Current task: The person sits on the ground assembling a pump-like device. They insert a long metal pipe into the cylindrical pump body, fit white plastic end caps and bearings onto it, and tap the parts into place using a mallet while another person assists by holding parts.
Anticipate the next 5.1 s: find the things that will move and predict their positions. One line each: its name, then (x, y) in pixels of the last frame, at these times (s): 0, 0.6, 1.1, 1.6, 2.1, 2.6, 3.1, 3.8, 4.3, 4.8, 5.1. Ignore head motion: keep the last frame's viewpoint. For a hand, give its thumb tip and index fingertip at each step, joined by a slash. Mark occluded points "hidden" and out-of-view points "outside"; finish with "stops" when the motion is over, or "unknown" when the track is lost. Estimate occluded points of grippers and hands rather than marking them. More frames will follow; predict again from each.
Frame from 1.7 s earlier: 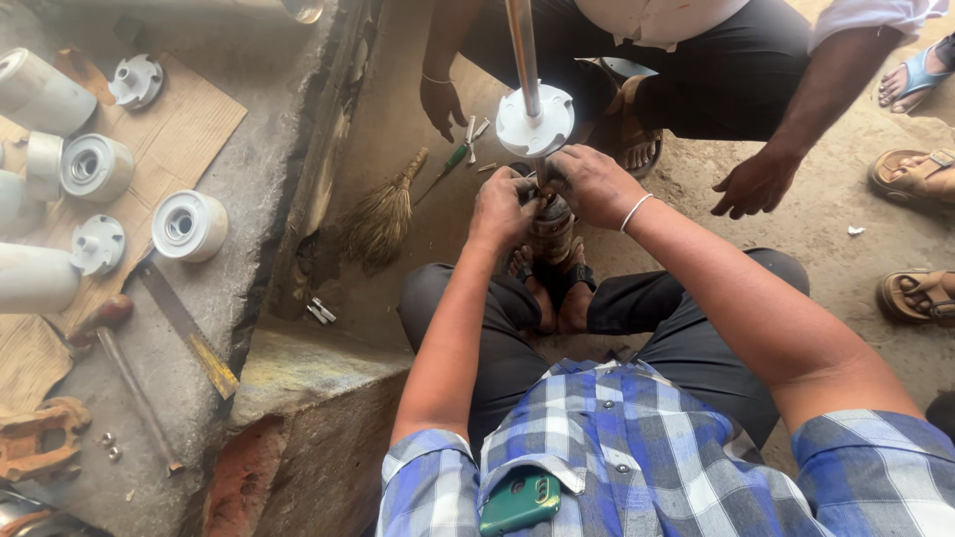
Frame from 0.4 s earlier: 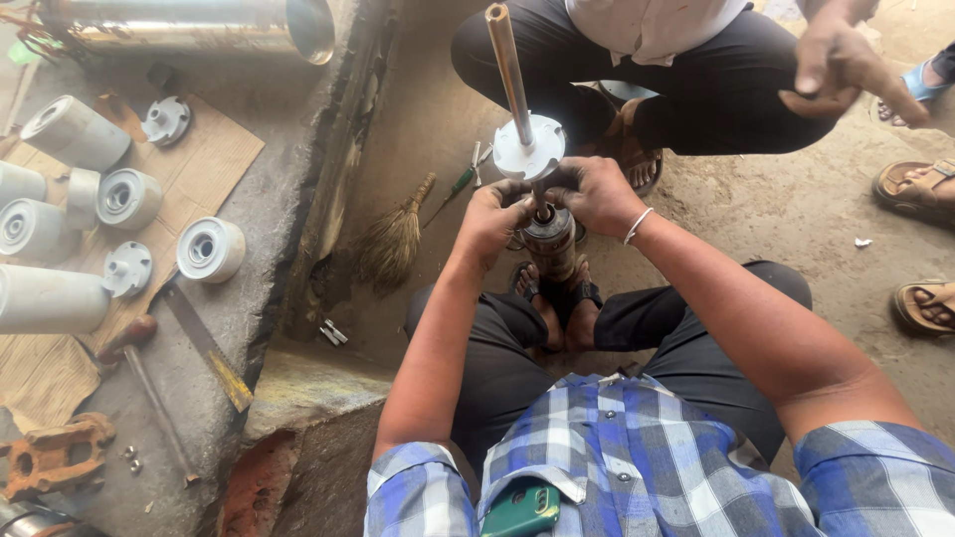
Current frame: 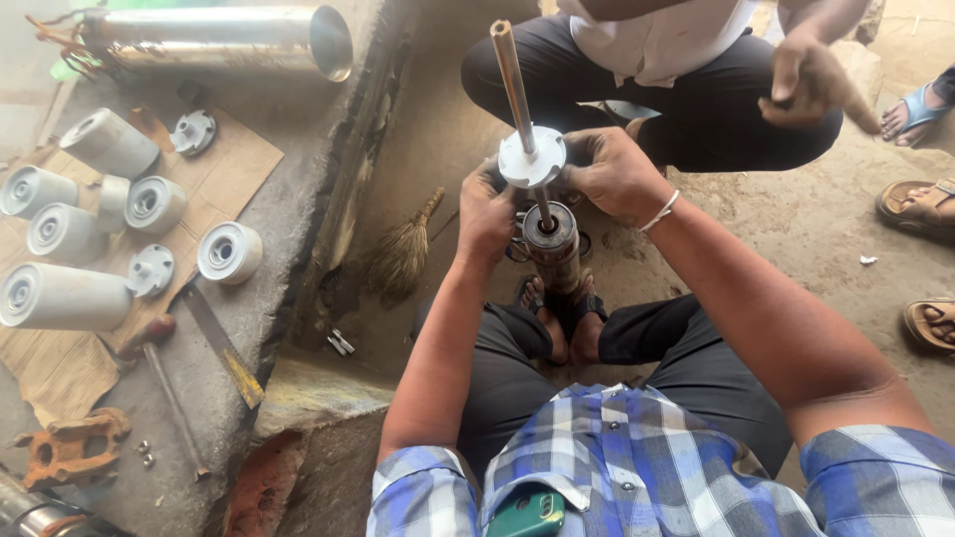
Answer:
white vaned impeller disc: (533, 157) (518, 91) outside (502, 18) (512, 29) (544, 224) (544, 224) (537, 229) (544, 224) stops
short white plastic diffuser bowl: (228, 252) (228, 252) (228, 252) (228, 252) (228, 252) (228, 252) (228, 252) (228, 252) (228, 252) (207, 231) (432, 52)
left hand: (530, 169)/(532, 154) (533, 153)/(534, 138) (518, 71)/(510, 41) (411, 79)/(403, 57) (450, 175)/(443, 159) (389, 195)/(386, 186) (264, 211)/(268, 204) (548, 248)/(522, 208) (462, 220)/(447, 187) (251, 221)/(187, 213) (453, 109)/(401, 35)
right hand: (545, 172)/(536, 159) (492, 131)/(523, 39) outside (491, 87)/outside (470, 112)/outside (641, 148)/(655, 121) (605, 296)/(614, 284) (603, 306)/(613, 296) (597, 308)/(607, 294) stops

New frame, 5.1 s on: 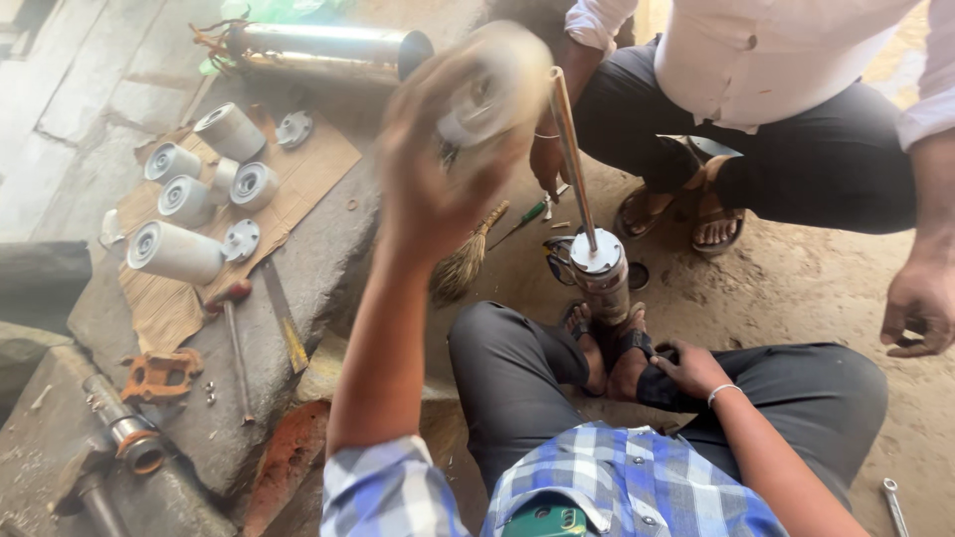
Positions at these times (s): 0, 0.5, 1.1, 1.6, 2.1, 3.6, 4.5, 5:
short white plastic diffuser bowl: (489, 92) (591, 241) (596, 255) (601, 263) (599, 258) (585, 240) (366, 127) (478, 285)
metal pump body with long shaft: (601, 279) (605, 277) (605, 286) (610, 291) (622, 286) (640, 283) (583, 258) (583, 258)
left hand: (504, 143)/(465, 74) (598, 272)/(583, 211) (584, 248)/(566, 196) (580, 195)/(577, 196) (594, 269)/(578, 207) (596, 273)/(576, 199) (358, 166)/(356, 131) (455, 259)/(479, 258)
right hand: (638, 353)/(650, 340) (637, 356)/(649, 347) (656, 301)/(668, 297) (601, 199)/(614, 177) (681, 302)/(687, 292) (646, 338)/(662, 336) (647, 342)/(652, 329) (641, 348)/(648, 338)

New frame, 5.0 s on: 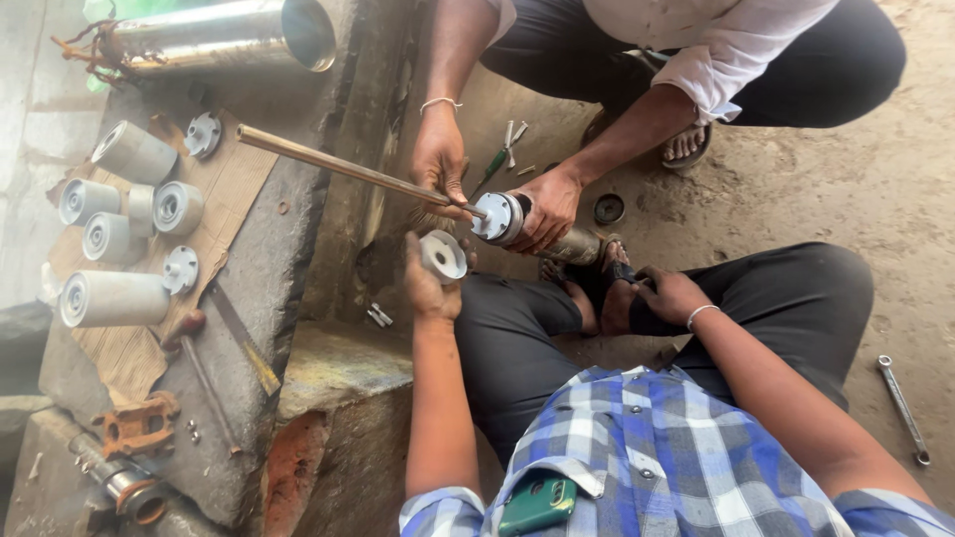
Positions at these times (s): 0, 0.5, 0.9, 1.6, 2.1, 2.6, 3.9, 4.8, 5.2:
short white plastic diffuser bowl: (442, 255) (469, 231) (465, 226) (454, 241) (475, 241) (522, 226) (427, 29) (411, 57) (437, 32)
metal pump body with long shaft: (531, 227) (531, 227) (531, 227) (531, 227) (531, 227) (563, 227) (568, 216) stops
left hand: (412, 234)/(438, 227) (505, 232)/(468, 198) (496, 234)/(474, 199) (476, 230)/(461, 212) (485, 224)/(478, 210) (565, 219)/(520, 187) (517, 61)/outside (474, 82)/(344, 7) (499, 83)/outside
right hand: (622, 283)/(628, 270) (615, 290)/(626, 276) (617, 290)/(628, 277) (611, 289)/(616, 272) outside/(582, 513) (573, 227)/(590, 155) (653, 262)/(661, 229) (651, 270)/(655, 245) (647, 272)/(651, 251)

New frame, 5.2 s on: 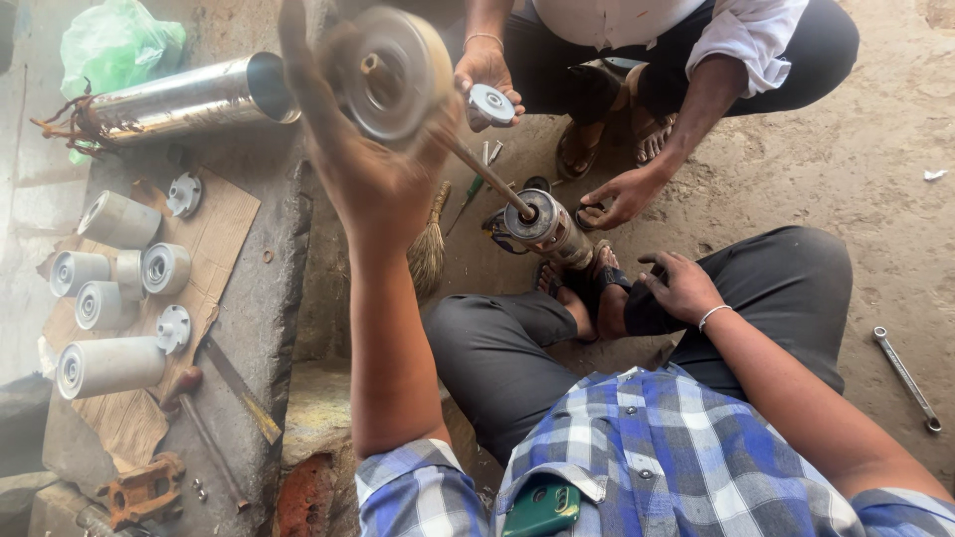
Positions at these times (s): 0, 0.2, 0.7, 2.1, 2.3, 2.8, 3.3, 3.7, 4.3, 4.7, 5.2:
short white plastic diffuser bowl: (388, 78) (494, 177) (532, 216) (526, 218) (528, 219) (525, 225) (527, 227) (525, 226) (529, 225) (537, 202) (533, 201)
metal pump body with long shaft: (549, 228) (549, 228) (567, 234) (564, 232) (568, 231) (567, 233) (569, 230) (566, 229) (568, 231) (545, 245) (546, 214)
left hand: (452, 116)/(310, 44) (528, 201)/(464, 136) (548, 239)/(520, 182) (498, 218)/(485, 182) (548, 252)/(509, 177) (538, 252)/(520, 193) (537, 256)/(524, 194) (533, 261)/(526, 197) (537, 260)/(533, 197) (553, 232)/(540, 166) (556, 229)/(526, 151)
right hand: (632, 273)/(633, 251) (633, 274)/(634, 254) (634, 274)/(635, 256) (603, 205)/(598, 182) (634, 266)/(638, 246) (625, 273)/(637, 266) (621, 283)/(622, 269) (618, 288)/(620, 273) (617, 283)/(623, 274) (589, 278)/(587, 265) (383, 385)/(340, 387)

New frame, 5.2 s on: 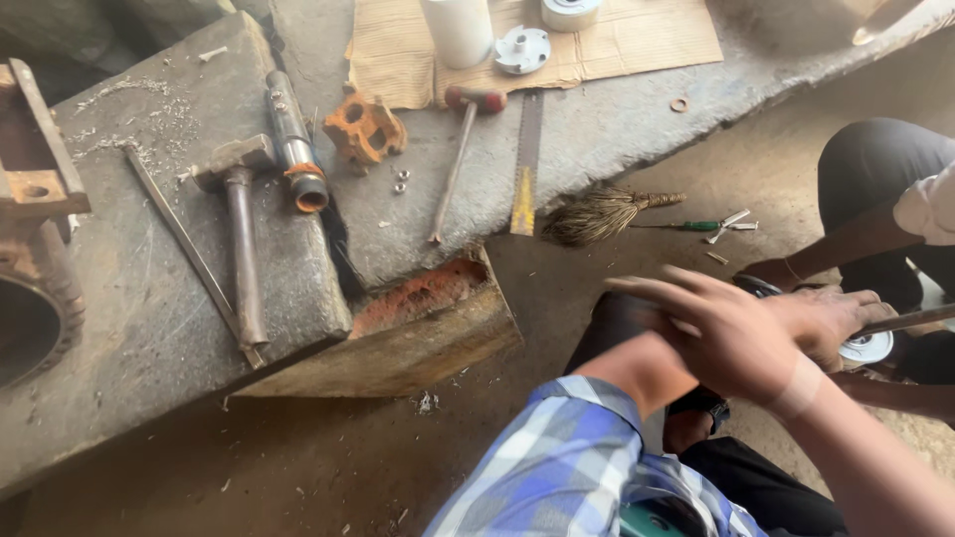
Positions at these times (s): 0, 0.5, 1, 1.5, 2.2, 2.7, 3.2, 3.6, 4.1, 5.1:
short white plastic diffuser bowl: (865, 346) (864, 349) (844, 354) (808, 346) (808, 350) (808, 343) (829, 337) (832, 343) (836, 345) (824, 338)
metal pump body with long shaft: (851, 364) (837, 369) (813, 365) (795, 384) (808, 387) (804, 384) (812, 378) (803, 375) (815, 384) (831, 388)
red-headed mallet: (458, 154) (477, 130) (826, 398) outside (948, 394) outside (945, 416) (901, 392) outside (882, 476)
left hand: (857, 387)/(926, 313) (871, 400)/(946, 314) (826, 389)/(880, 316) (789, 373)/(834, 314) (788, 372)/(843, 318) (785, 372)/(834, 311) (818, 345)/(857, 302) (853, 320)/(874, 317) (837, 343)/(861, 295) (793, 361)/(878, 304)
right hand: (653, 327)/(625, 284) (468, 183)/(475, 139) (810, 466)/(810, 419) (944, 441)/outside (947, 445)/(951, 396) outside (931, 459)/(943, 409) (904, 448)/(905, 394) (937, 461)/outside (857, 494)/(878, 473)

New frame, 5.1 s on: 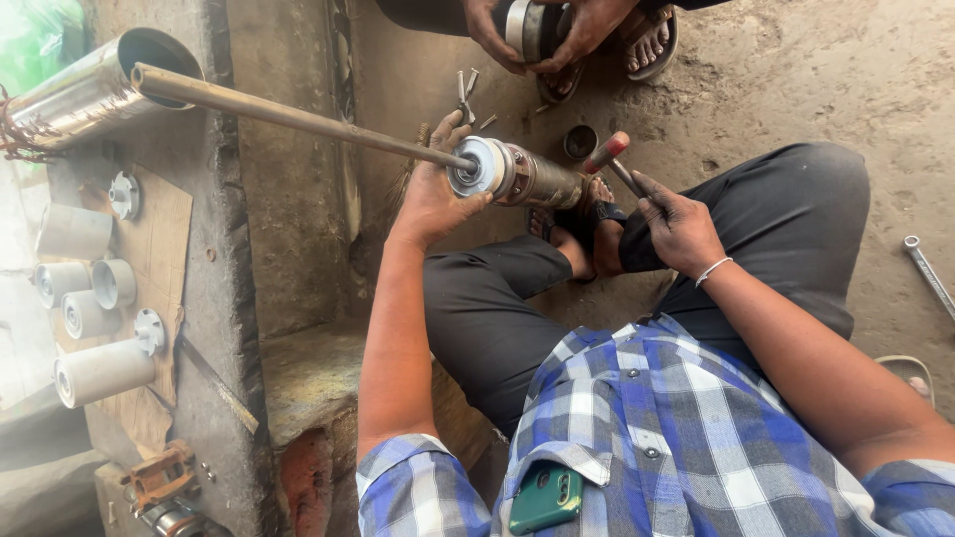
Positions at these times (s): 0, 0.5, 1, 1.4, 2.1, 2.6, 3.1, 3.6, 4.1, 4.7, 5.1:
red-headed mallet: (622, 173) (620, 172) (618, 174) (620, 173) (618, 177) (517, 116) (497, 140) (489, 119) (481, 131) (496, 125) (504, 154)
left hand: (490, 201)/(459, 112) (498, 200)/(454, 105) (490, 200)/(456, 112) (490, 205)/(475, 128) (499, 209)/(478, 132) (506, 196)/(473, 126) (507, 198)/(475, 129) (509, 197)/(464, 121) (511, 193)/(466, 120) (512, 194)/(468, 116) (505, 201)/(466, 115)
right hand: (636, 198)/(631, 164) (634, 197)/(631, 165) (632, 198)/(630, 166) (634, 199)/(632, 167) (632, 200)/(628, 169) (571, 151)/(536, 110) (573, 156)/(513, 137) (548, 150)/(501, 115) (541, 145)/(488, 119) (554, 143)/(501, 108) (565, 178)/(516, 147)

